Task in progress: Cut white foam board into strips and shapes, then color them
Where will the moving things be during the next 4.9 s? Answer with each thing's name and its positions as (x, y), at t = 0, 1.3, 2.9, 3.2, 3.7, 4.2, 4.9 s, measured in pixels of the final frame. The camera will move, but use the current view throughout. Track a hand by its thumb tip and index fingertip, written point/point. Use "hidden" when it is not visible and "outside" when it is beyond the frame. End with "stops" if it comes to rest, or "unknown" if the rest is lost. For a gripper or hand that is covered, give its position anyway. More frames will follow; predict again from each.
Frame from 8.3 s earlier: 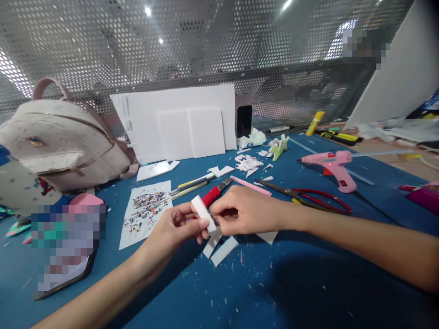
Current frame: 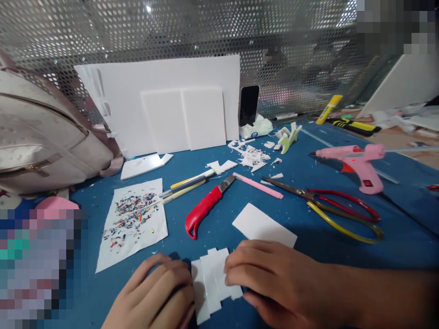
red utility knife: (207, 205) (207, 205) (212, 198) (310, 192) (374, 232) (417, 254) (381, 238)
wide white foam board piece: (264, 228) (281, 244) outside (297, 327) (291, 311) (286, 301) (270, 270)
white foam strip: (210, 285) outside stops
white foam strip: (220, 275) outside stops
white foam strip: (230, 273) outside stops
left hand: (181, 288)/(193, 291) (260, 249)/(269, 214) (264, 313)/(296, 283) (258, 292)/(288, 267) outside outside outside
right hand: (249, 297)/(227, 287) (307, 199)/(293, 193) (232, 199)/(224, 192) (275, 203)/(270, 187) (298, 224)/(293, 221) (310, 238)/(311, 244) (299, 224)/(292, 226)

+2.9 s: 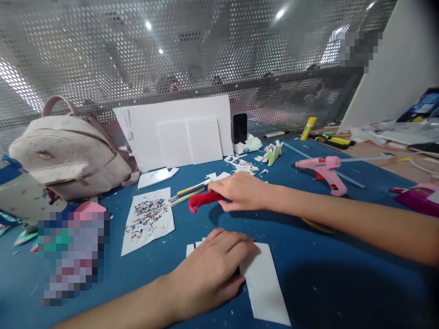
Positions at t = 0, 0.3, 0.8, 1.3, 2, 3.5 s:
red utility knife: (208, 197) (265, 186) (303, 210) (319, 218) (303, 211) (310, 222)
wide white foam board piece: (265, 283) (256, 271) (256, 266) (253, 259) (244, 241) (258, 249)
left hand: (241, 274)/(262, 251) (238, 260)/(256, 239) outside/(287, 326) (258, 313)/(261, 307) (248, 301)/(253, 288) (243, 273)/(242, 243)
right hand: (222, 198)/(217, 193) (247, 197)/(244, 186) (263, 210)/(263, 210) (268, 218)/(271, 224) (262, 209)/(260, 212) (265, 223)/(251, 211)

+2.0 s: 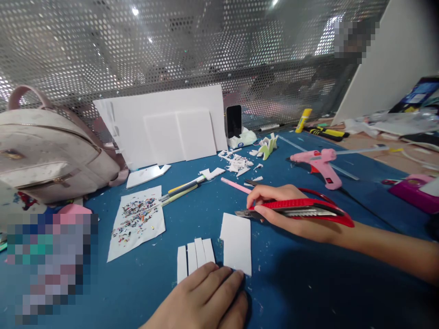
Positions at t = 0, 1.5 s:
red utility knife: (299, 210) (306, 223)
wide white foam board piece: (237, 243) (252, 250)
left hand: (241, 309)/(246, 292) (236, 276)/(235, 243)
right hand: (255, 208)/(253, 211) (259, 224)/(244, 211)

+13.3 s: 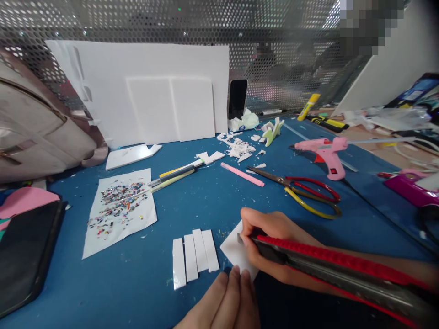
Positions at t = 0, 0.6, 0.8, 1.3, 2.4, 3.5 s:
red utility knife: (333, 271) (348, 318) (359, 313) (330, 302) (348, 307) (330, 306)
wide white foam board piece: (238, 250) (240, 248) (243, 244) (241, 232) stops
left hand: (242, 303)/(251, 284) outside/(258, 296) (250, 319)/(251, 290) (236, 292)/(249, 266) (241, 290)/(250, 268) (241, 291)/(249, 267)
right hand: (250, 244)/(256, 242) (263, 286)/(255, 260) (270, 265)/(267, 263) (270, 262)/(267, 265) (286, 271)/(287, 276) (272, 269)/(273, 282)

